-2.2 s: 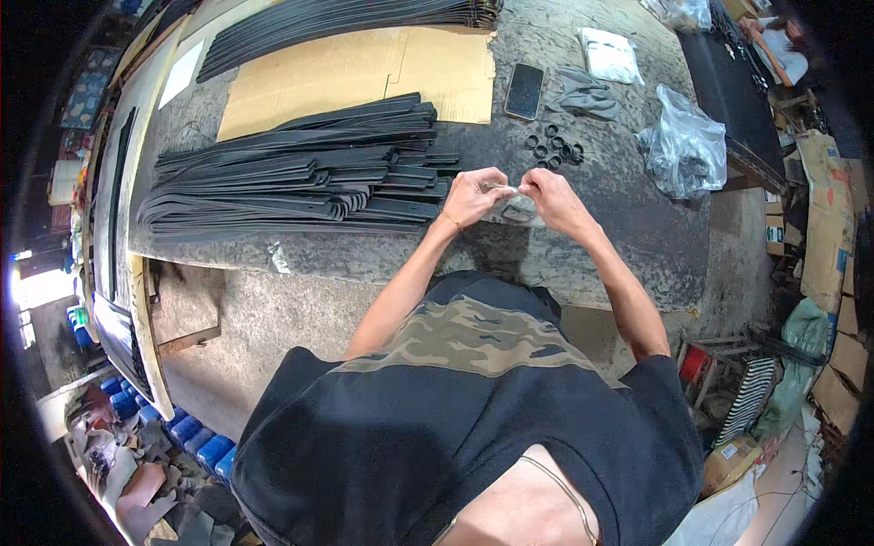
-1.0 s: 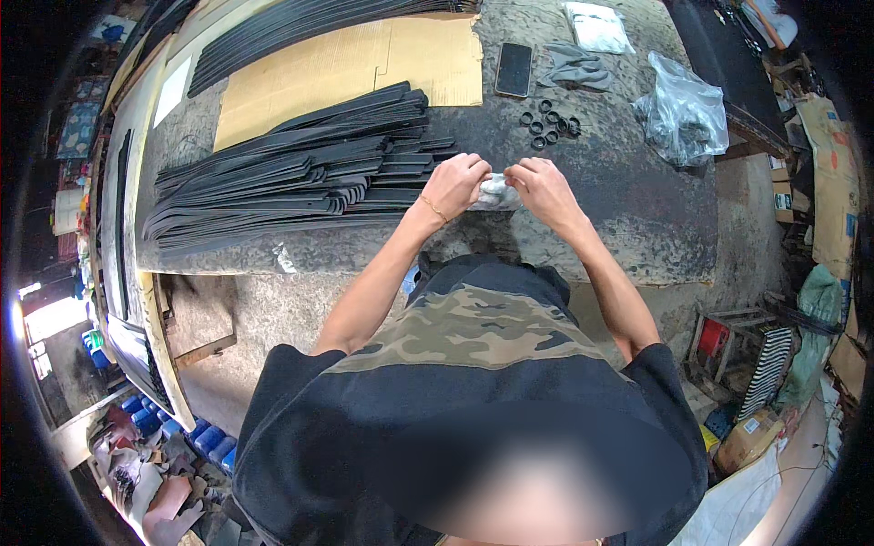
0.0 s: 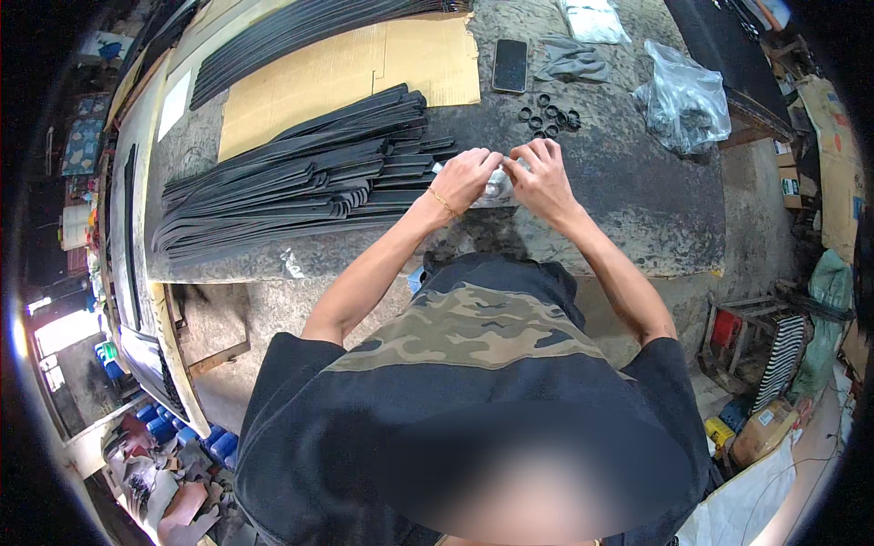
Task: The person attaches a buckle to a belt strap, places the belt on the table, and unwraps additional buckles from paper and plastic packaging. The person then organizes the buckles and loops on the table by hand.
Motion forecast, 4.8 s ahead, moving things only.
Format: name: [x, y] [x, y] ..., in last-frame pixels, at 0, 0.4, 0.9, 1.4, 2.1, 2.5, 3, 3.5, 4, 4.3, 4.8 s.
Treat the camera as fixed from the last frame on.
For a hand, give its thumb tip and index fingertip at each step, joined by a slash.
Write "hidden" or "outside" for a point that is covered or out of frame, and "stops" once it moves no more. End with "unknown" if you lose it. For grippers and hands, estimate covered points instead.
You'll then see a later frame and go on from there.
clear printed plastic bag: [496, 188] [491, 189] [494, 182] [497, 215] [483, 192] [479, 193] [483, 194] stops
bundle of white paper packets: [496, 190] [490, 193] [491, 185] [485, 185] [477, 186] [474, 188] [477, 188] stops
left hand: [485, 174]/[497, 160] [485, 164]/[489, 157] [490, 160]/[492, 153] [498, 199]/[496, 191] [509, 212]/[510, 204] [506, 216]/[508, 211] [502, 220]/[501, 216] [513, 225]/[514, 214] [520, 229]/[523, 218] [519, 222]/[521, 218] [516, 222]/[515, 220]
right hand: [513, 172]/[511, 164] [508, 163]/[510, 153] [513, 162]/[517, 154] [515, 199]/[518, 197] [522, 203]/[522, 210] [514, 210]/[525, 212] [517, 212]/[529, 215] [532, 226]/[536, 232] stops

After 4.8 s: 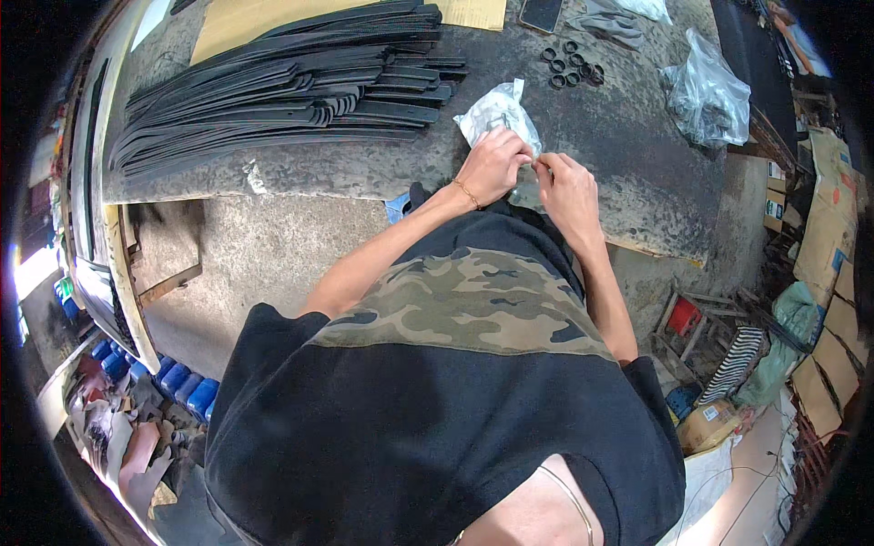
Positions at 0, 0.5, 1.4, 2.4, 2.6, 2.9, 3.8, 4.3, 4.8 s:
clear printed plastic bag: [500, 117] [501, 121] [501, 122] [510, 125] [493, 122] [494, 134] [492, 135] [486, 135] [485, 140]
bundle of white paper packets: [496, 113] [496, 115] [497, 116] [504, 116] [491, 116] [490, 117] [487, 123] [482, 124] [480, 127]
left hand: [524, 160]/[524, 157] [521, 162]/[520, 159] [519, 164]/[520, 159] [516, 158]/[511, 152] [511, 147]/[503, 145] [501, 141]/[499, 152] [492, 162]/[485, 159] [490, 171]/[486, 164] [484, 172]/[481, 164]
right hand: [537, 167]/[546, 170] [538, 167]/[548, 167] [539, 159]/[544, 156] [540, 141]/[542, 137] [524, 150]/[523, 144] [511, 163]/[510, 153] [513, 141]/[515, 143] [512, 155]/[507, 139] [501, 151]/[508, 148]

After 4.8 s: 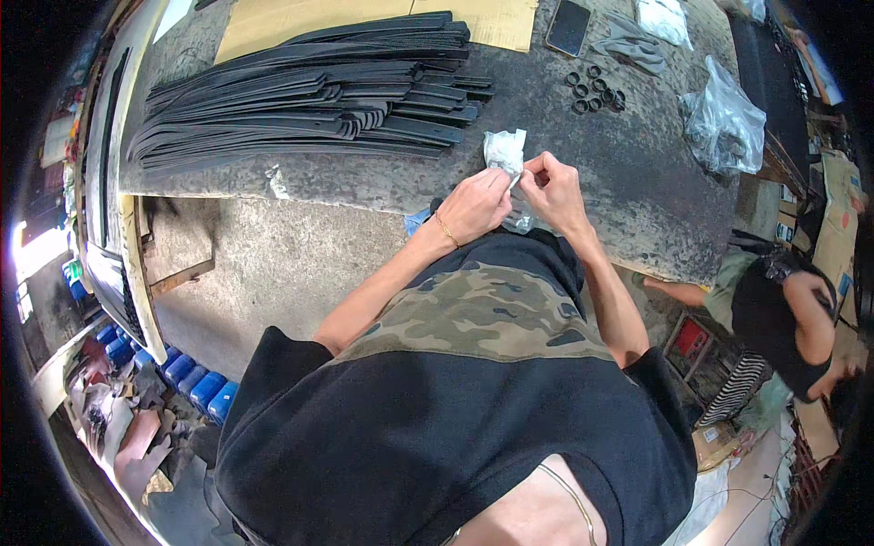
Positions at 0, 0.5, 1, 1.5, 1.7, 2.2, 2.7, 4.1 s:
bundle of white paper packets: [504, 152] [502, 155] [496, 156] [496, 150] [495, 152] [494, 158] [490, 156] [490, 137]
left hand: [506, 196]/[504, 188] [501, 200]/[502, 192] [504, 201]/[500, 195] [511, 191]/[508, 183] [504, 194]/[504, 187] [493, 199]/[492, 195] [502, 198]/[497, 194] [500, 162]/[490, 161]
right hand: [523, 175]/[530, 173] [529, 175]/[530, 177] [526, 185]/[524, 173] [523, 177]/[530, 172] [514, 172]/[523, 173] [518, 173]/[521, 175] [512, 178]/[519, 182] [509, 153]/[513, 148]

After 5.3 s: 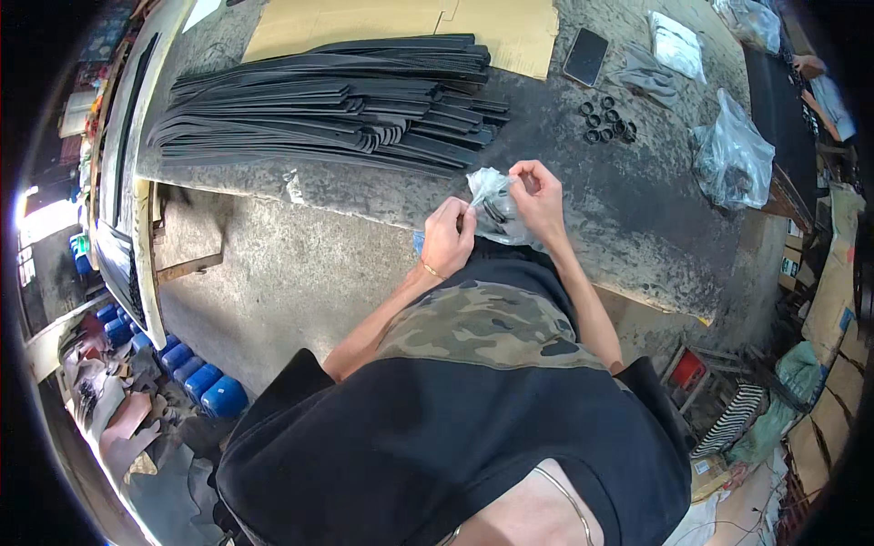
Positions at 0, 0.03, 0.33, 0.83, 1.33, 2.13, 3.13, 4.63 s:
clear printed plastic bag: [497, 209] [497, 207] [495, 206] [490, 208] [501, 205] [535, 189] [551, 201] [725, 185]
bundle of white paper packets: [494, 202] [495, 200] [492, 201] [486, 202] [499, 203] [527, 192] [541, 198] [633, 192]
dark metal buckles: hidden hidden hidden hidden [491, 209] [563, 174] [602, 180] hidden
left hand: [472, 209]/[469, 213] [472, 207]/[469, 211] [472, 207]/[464, 203] [472, 197]/[466, 202] [467, 193]/[460, 209] [487, 196]/[477, 195] [502, 176]/[500, 175] [655, 134]/[664, 112]
right hand: [511, 183]/[511, 177] [512, 182]/[512, 176] [499, 186]/[496, 175] [503, 169]/[499, 164] [525, 171]/[527, 164] [544, 187]/[543, 166] [627, 182]/[639, 183] [702, 269]/[703, 261]

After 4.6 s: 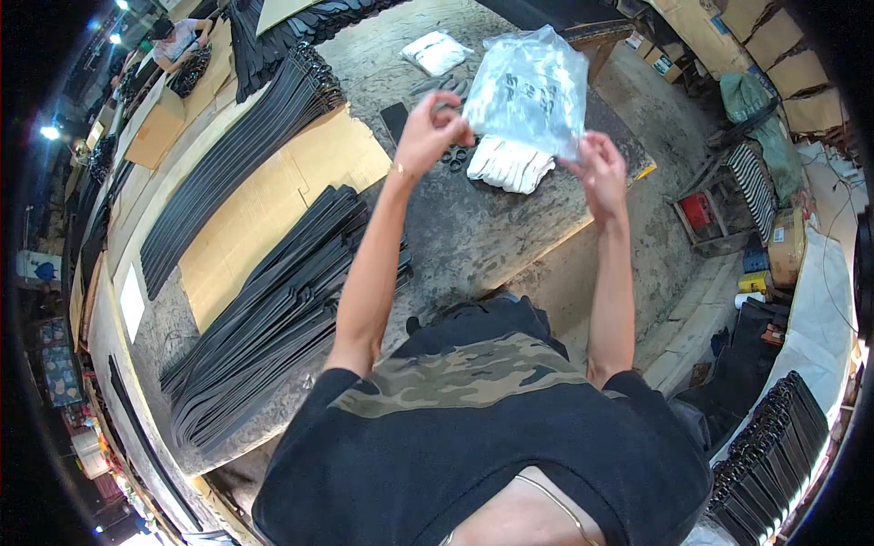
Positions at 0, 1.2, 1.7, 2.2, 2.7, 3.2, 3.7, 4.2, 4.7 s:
clear printed plastic bag: [529, 93] [581, 151] [580, 149] [584, 148] [579, 157] stops
white paper buckle wrapper: hidden [476, 184] [468, 210] [477, 209] [473, 214] [472, 201] [455, 224] [448, 196] [470, 207]
left hand: [467, 122]/[460, 106] [483, 182]/[468, 188] [476, 207]/[458, 210] [473, 212]/[458, 208] [475, 222]/[467, 214] [475, 197]/[462, 189] [466, 235]/[471, 222] [457, 209]/[440, 210] [452, 189]/[446, 200]
right hand: [580, 145]/[577, 141] [591, 164]/[590, 166] [591, 162]/[589, 163] [593, 163]/[592, 165] [586, 175]/[586, 175] stops

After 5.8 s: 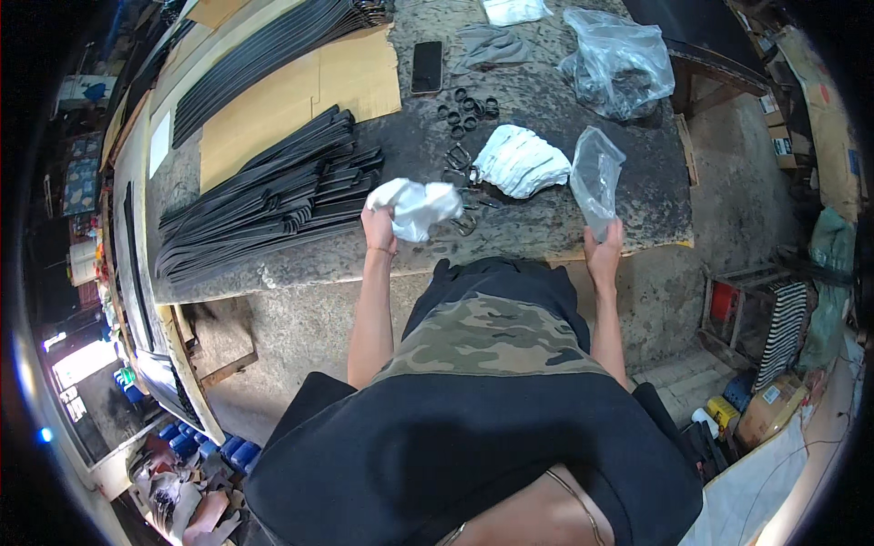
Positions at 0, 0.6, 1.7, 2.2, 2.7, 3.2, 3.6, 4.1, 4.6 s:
clear printed plastic bag: [595, 177] [581, 237] [583, 212] [583, 215] [589, 215] [585, 212] [584, 211] [583, 213] [591, 214]
white paper buckle wrapper: [415, 206] [520, 228] [599, 211] [607, 205] [615, 208] [615, 201] [616, 203] [613, 204] [611, 210]
white paper buckle packet: hidden hidden hidden [487, 149] [475, 145] [450, 163] [456, 153] [455, 161] [455, 161]
left hand: [393, 207]/[390, 188] [511, 241]/[522, 217] [581, 218]/[582, 212] [486, 159]/[477, 148] [469, 140]/[461, 136] [445, 164]/[436, 153] [461, 170]/[453, 152] [542, 224]/[563, 206] [515, 217]/[523, 202]
right hand: [594, 228]/[608, 211] [598, 247]/[613, 219] [586, 220]/[609, 198] [613, 222]/[609, 213] [611, 220]/[606, 212] [601, 216]/[599, 208] [602, 215]/[600, 207] [596, 217]/[594, 209] [615, 228]/[615, 232]

